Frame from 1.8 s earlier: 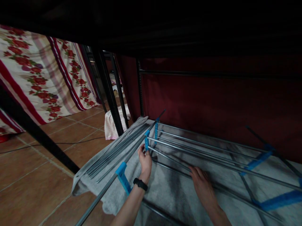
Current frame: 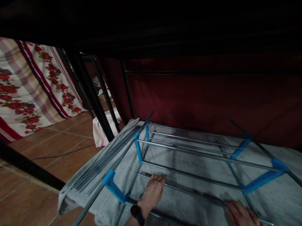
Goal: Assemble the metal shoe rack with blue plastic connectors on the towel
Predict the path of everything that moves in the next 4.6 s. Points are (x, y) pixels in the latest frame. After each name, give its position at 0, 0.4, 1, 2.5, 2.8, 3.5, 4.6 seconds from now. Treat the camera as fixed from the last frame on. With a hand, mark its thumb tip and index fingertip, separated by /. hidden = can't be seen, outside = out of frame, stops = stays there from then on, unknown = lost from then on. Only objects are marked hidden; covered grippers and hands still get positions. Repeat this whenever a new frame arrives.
long gray metal rod: (198, 195) (184, 189) (172, 181) (189, 185) (203, 183) (202, 180) (186, 167)
left hand: (160, 187)/(167, 182) (161, 184)/(165, 182) (170, 182)/(168, 181) (165, 178)/(171, 179) (173, 175)/(179, 178) (172, 170)/(176, 170) (168, 165)/(173, 159)

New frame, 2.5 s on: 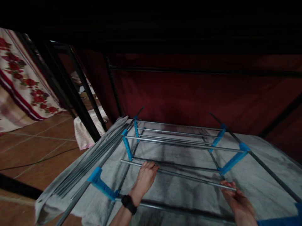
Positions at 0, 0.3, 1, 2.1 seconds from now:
long gray metal rod: (176, 175) (188, 171) (187, 168) (174, 159)
left hand: (154, 171)/(160, 171) (161, 167)/(167, 169) (160, 164)/(164, 163) (156, 158)/(162, 153)
right hand: (235, 184)/(233, 190) (241, 187)/(221, 180) (194, 171)/(194, 170) (192, 161)/(191, 161)

